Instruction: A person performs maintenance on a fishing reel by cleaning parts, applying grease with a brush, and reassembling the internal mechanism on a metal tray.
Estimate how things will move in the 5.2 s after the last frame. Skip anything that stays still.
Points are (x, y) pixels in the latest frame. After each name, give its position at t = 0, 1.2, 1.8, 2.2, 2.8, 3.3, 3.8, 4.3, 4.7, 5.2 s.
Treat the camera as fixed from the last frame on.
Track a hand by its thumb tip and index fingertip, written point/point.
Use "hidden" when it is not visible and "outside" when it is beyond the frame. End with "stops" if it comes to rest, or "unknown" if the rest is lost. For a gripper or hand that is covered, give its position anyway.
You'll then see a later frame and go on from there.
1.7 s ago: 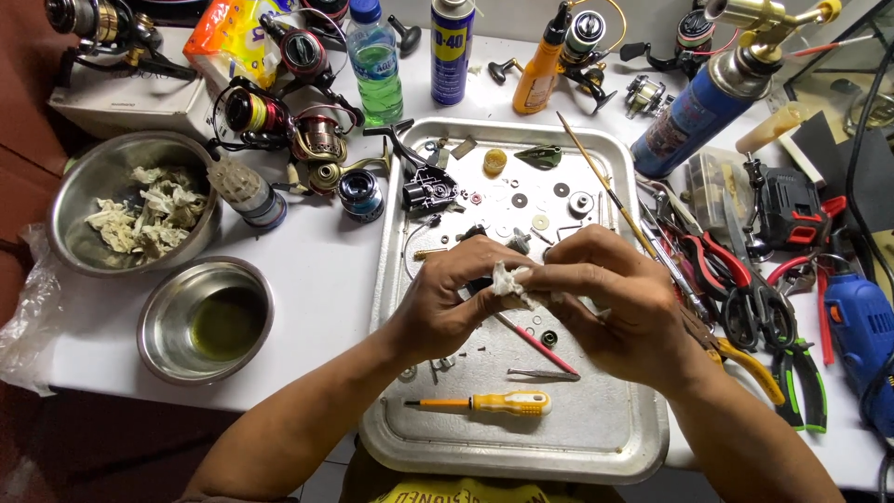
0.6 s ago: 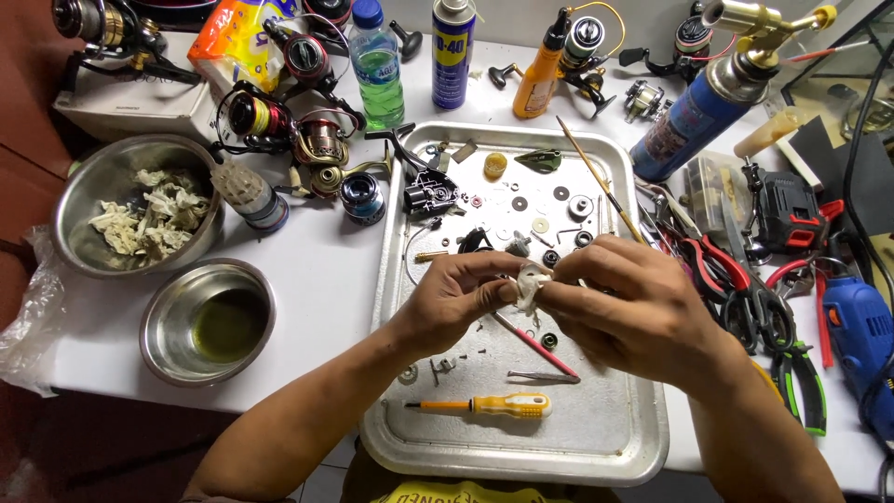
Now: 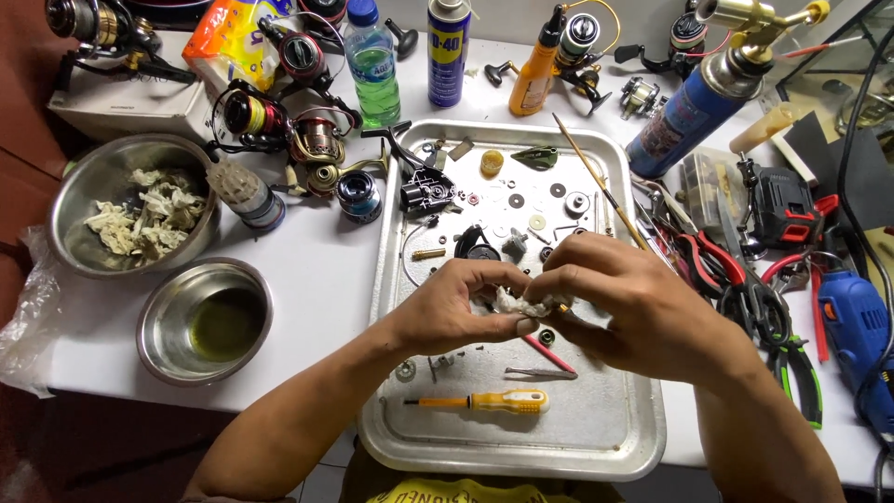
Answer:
crumpled white tissue: (520, 303) (530, 266) (540, 265) (536, 275) (542, 282) (539, 288) (533, 272) (539, 267) (535, 281) (531, 287)
left hand: (529, 328)/(541, 302) (517, 295)/(523, 255) (517, 297)/(520, 249) (516, 304)/(524, 269) (514, 304)/(520, 266) (515, 300)/(521, 265) (512, 287)/(525, 252) (517, 291)/(528, 254) (514, 290)/(522, 252) (517, 299)/(522, 270)
right hand: (537, 315)/(529, 292) (545, 284)/(534, 269) (558, 281)/(547, 259) (554, 294)/(537, 275) (553, 302)/(538, 287) (551, 315)/(536, 296) (542, 291)/(541, 267) (546, 284)/(548, 254) (546, 298)/(540, 277) (545, 297)/(532, 283)

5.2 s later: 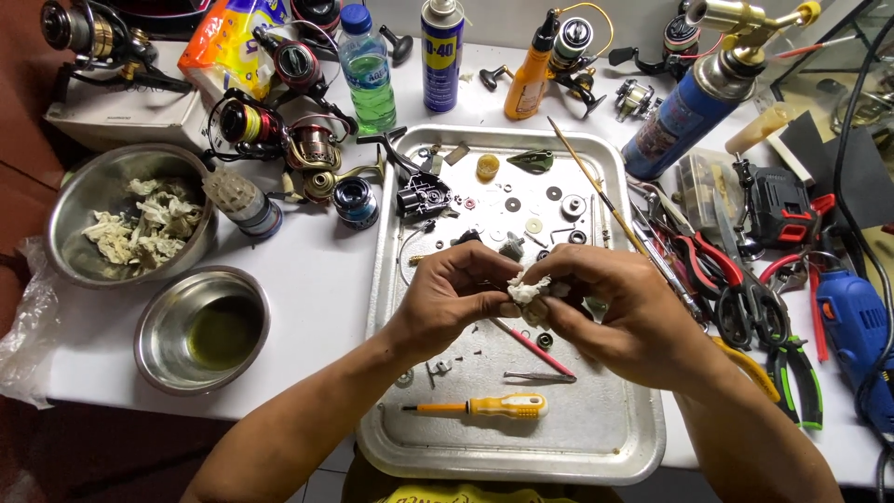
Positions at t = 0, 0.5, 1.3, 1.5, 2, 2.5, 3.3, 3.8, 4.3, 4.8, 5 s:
crumpled white tissue: (527, 291) (527, 283) (540, 254) (557, 242) (521, 254) (527, 249) (510, 253) (532, 264) (558, 230) (575, 293) (575, 303)
small metal ring: hidden hidden (520, 272) (525, 272) hidden hidden hidden (501, 261) (483, 238) hidden hidden
left hand: (514, 302)/(518, 273) (508, 294)/(514, 261) (508, 285)/(520, 252) (508, 278)/(522, 251) (510, 273)/(507, 257) (501, 264)/(504, 256) (498, 256)/(513, 224) (500, 273)/(495, 203) (476, 253)/(475, 218) (416, 266)/(414, 255) (416, 272)/(409, 262)
right hand: (540, 300)/(527, 286) (542, 305)/(524, 292) (549, 263)/(547, 243) (558, 259)/(562, 232) (535, 278)/(519, 263) (524, 276)/(519, 261) (531, 261)/(510, 248) (528, 271)/(518, 258) (550, 246)/(544, 224) (573, 304)/(559, 284) (572, 316)/(565, 298)

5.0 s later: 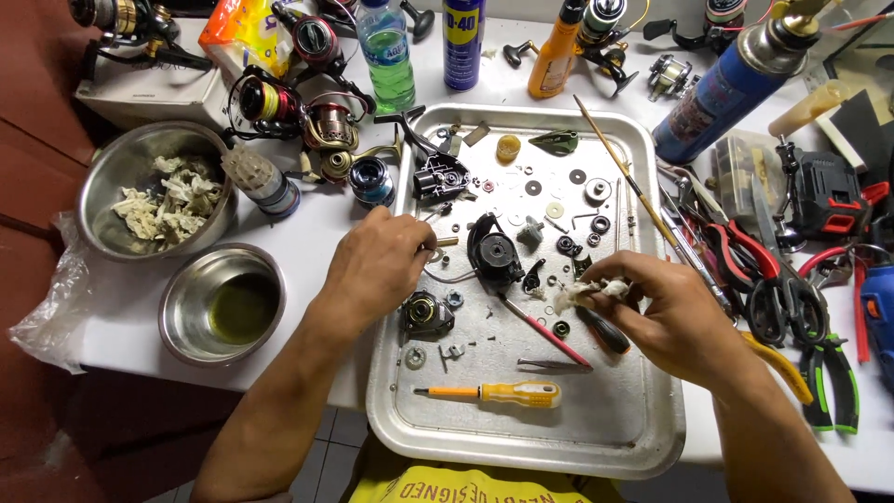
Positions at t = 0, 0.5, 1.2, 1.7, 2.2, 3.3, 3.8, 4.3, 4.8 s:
crumpled white tissue: (594, 292) (591, 287) (569, 280) (572, 263) (553, 284) (545, 304) (578, 279) (556, 289) (530, 286)
left hand: (431, 256)/(424, 245) (425, 257)/(415, 253) (556, 281)/(538, 296) (562, 288)/(557, 272) (554, 279)/(541, 300) (542, 290)/(538, 308) (543, 272)/(541, 288) (552, 304)/(536, 284) (553, 304)/(536, 298)
right hand: (591, 306)/(584, 286) (595, 300)/(590, 271) (558, 301)/(566, 263) (588, 289)/(596, 261) (561, 289)/(553, 266) (542, 316)/(539, 272) (575, 289)/(591, 292) (550, 304)/(570, 294) (543, 307)/(568, 303)

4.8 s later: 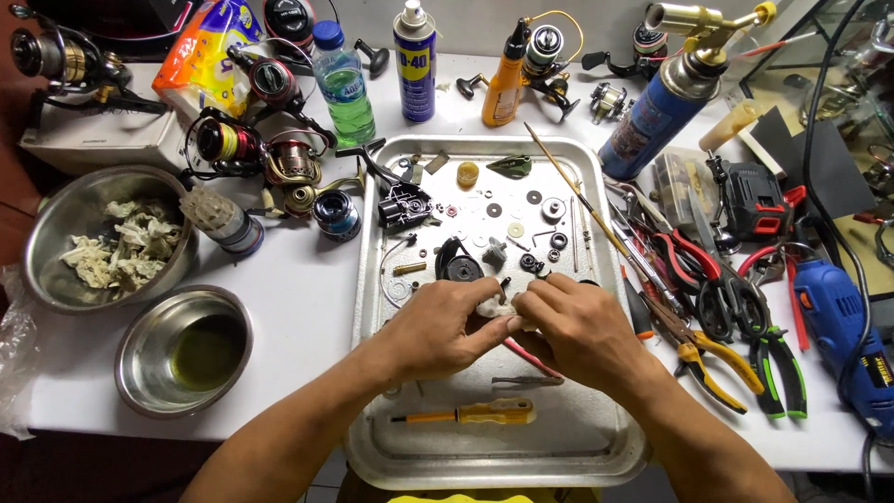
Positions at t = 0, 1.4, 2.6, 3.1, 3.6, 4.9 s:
crumpled white tissue: (496, 306) (482, 301) (477, 309) (442, 280) (431, 282) (464, 296)
tiny metal reel part: hidden (505, 305) (509, 307) (530, 286) (530, 283) hidden
left hand: (518, 322)/(502, 317) (509, 318)/(509, 301) (513, 312)/(495, 315) (444, 278)/(472, 246) (445, 285)/(474, 211) (451, 313)/(507, 245)
right hand: (510, 325)/(533, 319) (517, 308)/(510, 298) (516, 315)/(510, 302) (531, 292)/(531, 275) (534, 288)/(530, 272) (517, 324)/(521, 312)

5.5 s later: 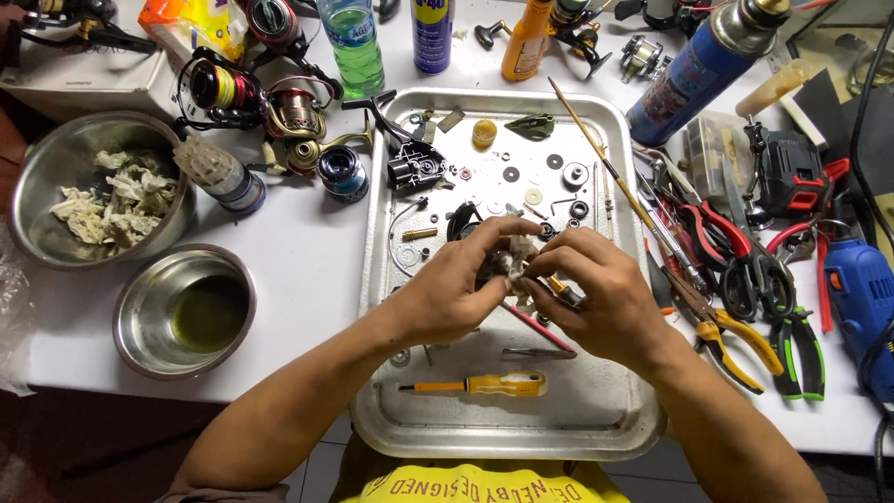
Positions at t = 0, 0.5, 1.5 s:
crumpled white tissue: (514, 260) (383, 221) hidden
left hand: (502, 284)/(538, 228) (375, 226)/(407, 216) (452, 224)/(448, 206)
right hand: (523, 281)/(526, 275) (561, 268)/(557, 248) (574, 258)/(574, 219)

